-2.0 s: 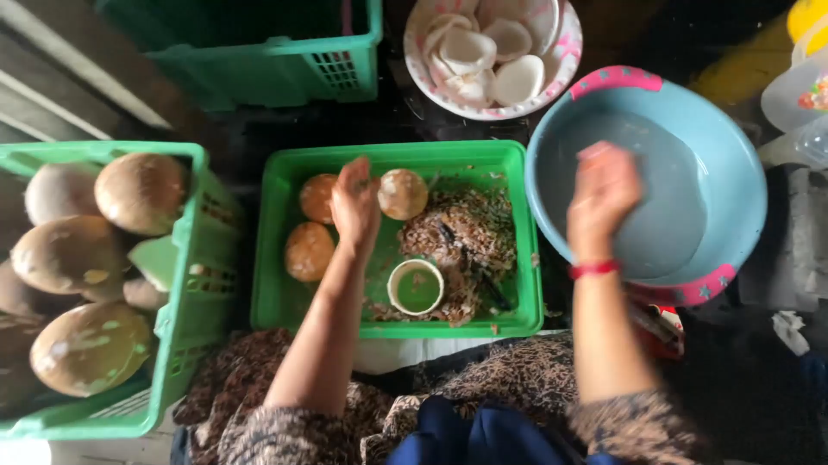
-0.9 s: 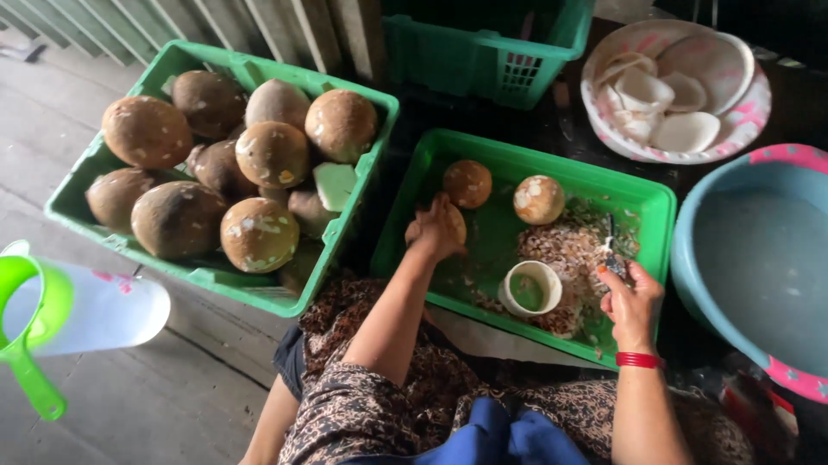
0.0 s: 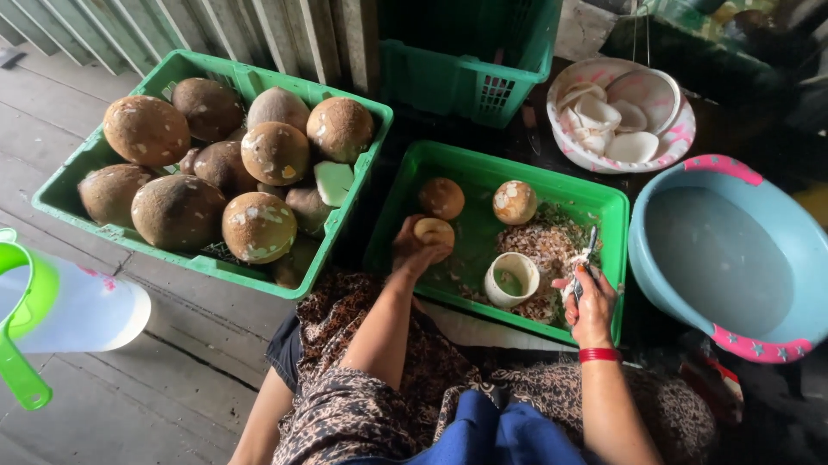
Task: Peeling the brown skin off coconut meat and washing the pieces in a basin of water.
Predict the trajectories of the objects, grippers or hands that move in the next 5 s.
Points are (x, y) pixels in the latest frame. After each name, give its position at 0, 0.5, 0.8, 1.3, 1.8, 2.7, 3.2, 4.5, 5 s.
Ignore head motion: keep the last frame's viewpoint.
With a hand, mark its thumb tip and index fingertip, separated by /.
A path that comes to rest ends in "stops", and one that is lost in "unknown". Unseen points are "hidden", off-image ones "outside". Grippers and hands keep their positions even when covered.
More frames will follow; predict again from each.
black-handled metal peeler: (586, 258) (587, 248) (576, 252) (562, 256) (568, 287) (539, 257) (525, 261) (560, 310) (560, 310)
whole shelled coconut: (433, 236) (517, 279) stops
piece of white coconut meat: (334, 181) (334, 181) (334, 181) (317, 168) (491, 202) hidden hidden (503, 222) (506, 231)
left hand: (429, 230)/(417, 222) (509, 299)/(528, 262) (457, 203)/(456, 164) (312, 170)/(294, 160) (490, 213)/(470, 191) (642, 270)/(631, 271) (649, 262)/(643, 260) (482, 192)/(511, 200) (495, 195)/(516, 205)
right hand: (580, 268)/(576, 269) (573, 265)/(566, 269) (566, 267)/(560, 274) (553, 270)/(545, 276) (551, 279)/(549, 284) (562, 276)/(565, 278) (561, 288)/(568, 293) (617, 346)/(624, 336) (573, 286)/(585, 284)

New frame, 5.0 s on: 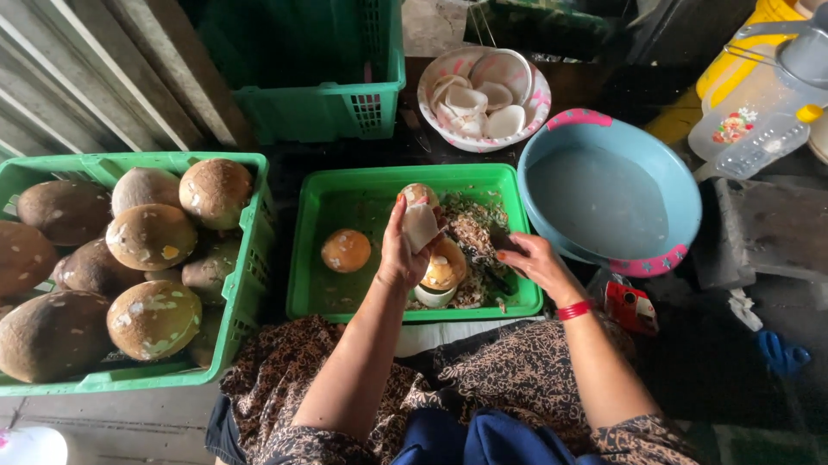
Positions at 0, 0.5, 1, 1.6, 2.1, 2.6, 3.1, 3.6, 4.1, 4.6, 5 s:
black-handled metal peeler: (494, 274) (494, 274) (494, 274) (494, 274) (494, 274) (494, 274) (494, 274) (494, 274) (490, 255) (486, 236) (482, 221)
piece of white coconut meat: (419, 225) (433, 222) (448, 209) (451, 201) (455, 201) (457, 200) (462, 200) (454, 183) (523, 199) (578, 211) (614, 219)
large dark-handled knife: hidden (542, 256) (549, 253) (549, 267) (554, 265) (559, 255) (558, 258) hidden hidden hidden hidden
left hand: (400, 196)/(425, 198) (421, 190)/(436, 196) (431, 168)/(454, 172) (436, 179)/(456, 183) (447, 170)/(464, 180) (443, 164)/(463, 174) (441, 167)/(464, 175) (399, 163)/(462, 165) (524, 166)/(528, 180) (551, 206)/(537, 181) (434, 290)/(410, 229)
right hand: (500, 255)/(509, 249) (456, 234)/(454, 235) (475, 213)/(471, 222) (466, 230)/(458, 232) (480, 235)/(478, 240) (482, 215)/(482, 225) (475, 217)/(474, 220) (535, 262)/(531, 265) (500, 275)/(492, 271) (487, 271)/(489, 275) (489, 253)/(487, 235)

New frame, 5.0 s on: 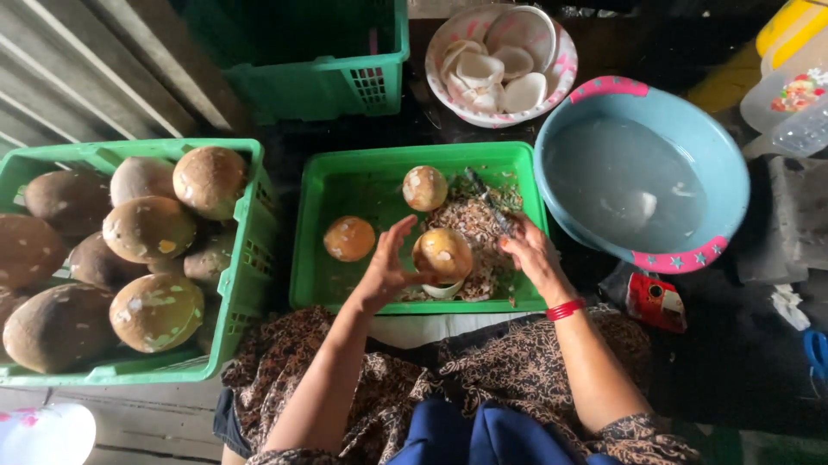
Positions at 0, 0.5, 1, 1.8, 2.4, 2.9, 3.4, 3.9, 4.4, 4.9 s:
black-handled metal peeler: (492, 207) (477, 215) (466, 222) (458, 223) (443, 259) (465, 220) (423, 246) (425, 225) (461, 224) (426, 244)
left hand: (436, 284)/(411, 218) (425, 291)/(451, 248) (458, 294)/(421, 229) (462, 296)/(431, 225) (468, 276)/(441, 229) (461, 294)/(447, 232) (465, 291)/(455, 233) (451, 293)/(438, 243) (453, 292)/(447, 233) (463, 290)/(450, 228)
right hand: (497, 243)/(496, 222) (466, 231)/(473, 230) (468, 243)/(474, 257) (474, 237)/(462, 240) (447, 268)/(451, 275) (468, 233)/(455, 235) (438, 261)/(441, 265) (442, 247)/(447, 250) (463, 237)/(458, 244) (440, 262)/(442, 257)

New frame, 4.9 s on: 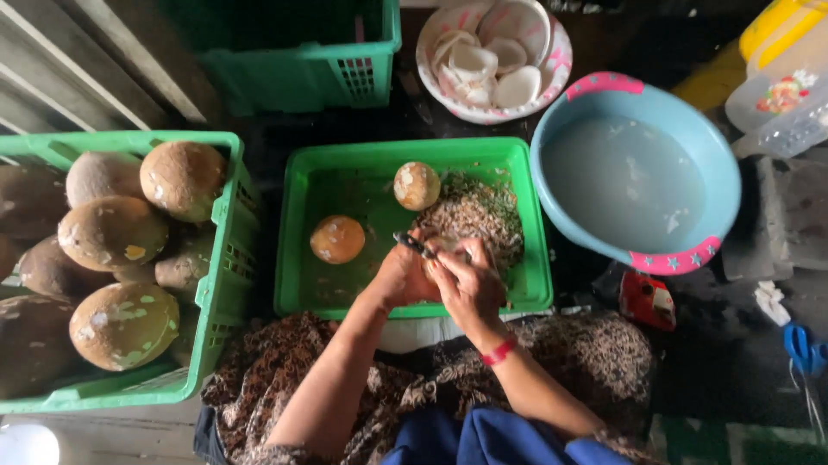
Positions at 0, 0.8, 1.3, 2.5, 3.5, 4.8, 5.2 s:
black-handled metal peeler: (418, 245) (392, 225) (421, 211) (450, 217) (451, 220) (446, 216) (455, 222)
left hand: (455, 291)/(441, 227) (440, 279)/(430, 230) (445, 287)/(407, 216) (455, 284)/(437, 228) (445, 296)/(454, 229) (451, 283)/(433, 234) (455, 298)/(435, 224)
right hand: (432, 263)/(434, 258) (417, 246)/(420, 249) (432, 222)/(434, 231) (455, 225)/(448, 226) (444, 229)/(441, 235) (446, 231)/(438, 230) (446, 232)/(440, 240)

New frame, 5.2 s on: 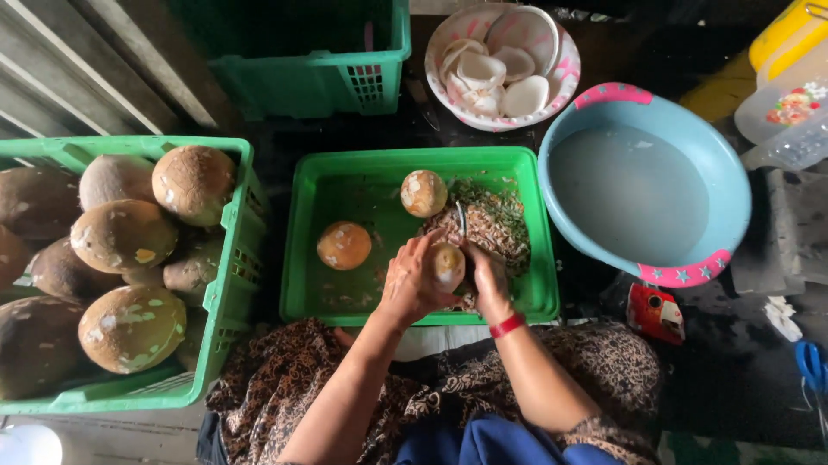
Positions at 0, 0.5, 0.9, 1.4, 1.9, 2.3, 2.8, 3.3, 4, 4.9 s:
black-handled metal peeler: (462, 230) (409, 261) (420, 226) (419, 255) (443, 223) (453, 233) (453, 229) (454, 226) (458, 226) (438, 219)
left hand: (461, 307)/(442, 232) (449, 289)/(444, 237) (449, 296)/(439, 240) (459, 284)/(432, 241) (460, 298)/(438, 240) (462, 293)/(407, 231) (467, 285)/(435, 244) (466, 293)/(432, 244) (466, 294)/(430, 241) (446, 267)/(431, 224)
right hand: (453, 239)/(447, 247) (427, 274)/(431, 268) (436, 241)/(443, 241) (436, 271)/(436, 264) (448, 235)/(446, 250) (454, 254)/(443, 247) (451, 261)/(447, 264) (452, 240)/(441, 244) (458, 240)/(450, 252) (445, 251)/(439, 252)

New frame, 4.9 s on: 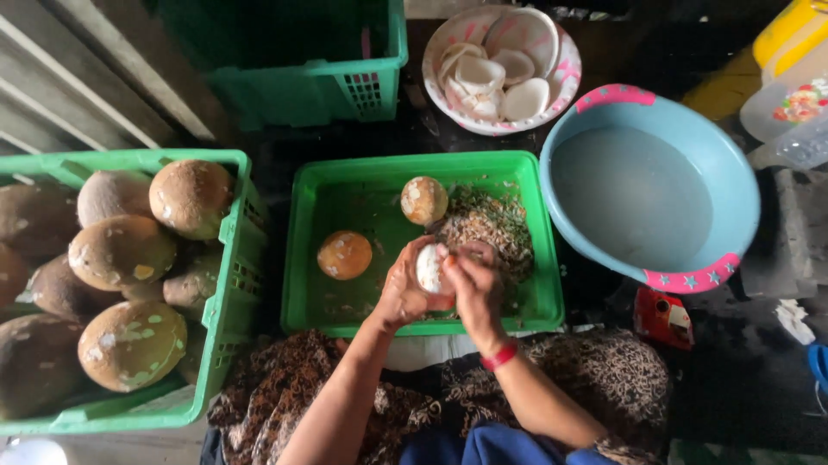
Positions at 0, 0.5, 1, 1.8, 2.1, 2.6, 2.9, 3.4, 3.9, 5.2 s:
black-handled metal peeler: (437, 227) (437, 229) (402, 258) (467, 234) (481, 257) (478, 241) (476, 232) (474, 219) (469, 235) (451, 229)
left hand: (446, 278)/(430, 232) (453, 307)/(439, 242) (450, 306)/(436, 234) (465, 313)/(428, 244) (460, 296)/(438, 241) (463, 301)/(442, 241) (456, 301)/(440, 240) (468, 287)/(431, 233) (457, 294)/(428, 237) (461, 303)/(450, 239)
right hand: (445, 260)/(439, 261) (444, 249)/(440, 251) (430, 274)/(430, 272) (467, 243)/(458, 243) (451, 264)/(447, 275) (449, 257)/(445, 264) (442, 249)/(442, 258) (467, 222)/(460, 224) (471, 247)/(461, 268) (454, 243)/(441, 253)

